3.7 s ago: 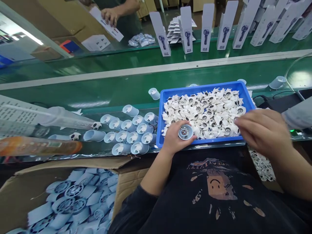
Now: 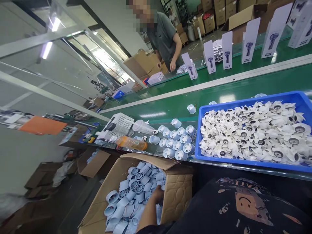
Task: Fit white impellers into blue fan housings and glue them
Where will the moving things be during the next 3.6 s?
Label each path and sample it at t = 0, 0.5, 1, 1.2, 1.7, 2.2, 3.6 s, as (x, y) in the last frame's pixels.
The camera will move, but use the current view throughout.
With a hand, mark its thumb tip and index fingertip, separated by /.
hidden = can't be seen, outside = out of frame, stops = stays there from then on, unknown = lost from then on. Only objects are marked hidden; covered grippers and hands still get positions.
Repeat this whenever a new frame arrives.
blue fan housing: hidden (127, 168) (289, 170) (308, 183) (291, 173) (217, 142) (232, 161)

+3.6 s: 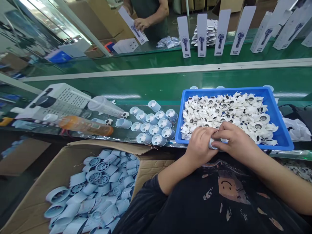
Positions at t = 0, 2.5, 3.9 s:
blue fan housing: (213, 142) (184, 88) (184, 88)
blue fan housing: hidden (233, 147) (195, 129)
left hand: (217, 141)/(220, 131) (241, 162)/(240, 138) (203, 134)/(199, 123)

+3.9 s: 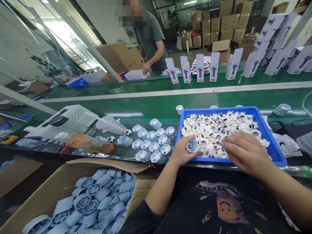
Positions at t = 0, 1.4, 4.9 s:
blue fan housing: (192, 146) (193, 153) (171, 114)
left hand: (200, 151)/(196, 140) (203, 160)/(200, 142) unknown
right hand: (220, 143)/(212, 136) (207, 152)/(207, 145) unknown

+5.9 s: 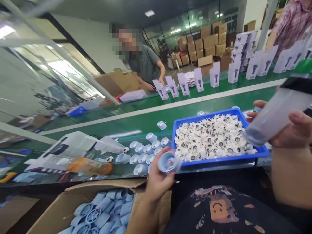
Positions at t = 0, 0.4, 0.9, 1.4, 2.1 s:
translucent glue dispenser with green cap: (275, 110) (263, 117) (255, 117) hidden hidden
blue fan housing: (169, 162) (236, 160) (232, 157) (148, 165) (146, 168)
left hand: (171, 168)/(166, 148) (248, 174)/(238, 157) (246, 173)/(236, 153) (157, 164)/(149, 158) (162, 173)/(160, 163)
right hand: (278, 104)/(253, 101) (273, 113)/(255, 96) (269, 111)/(250, 94) (202, 151)/(198, 148) (217, 142)/(215, 141)

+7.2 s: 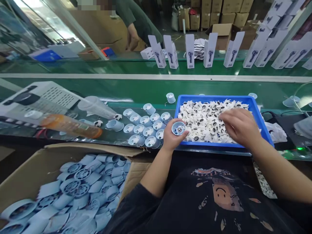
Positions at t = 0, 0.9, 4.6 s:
translucent glue dispenser with green cap: (305, 125) (305, 125) outside
blue fan housing: (178, 129) (192, 141) hidden
left hand: (188, 131)/(181, 122) (198, 151)/(192, 133) unknown

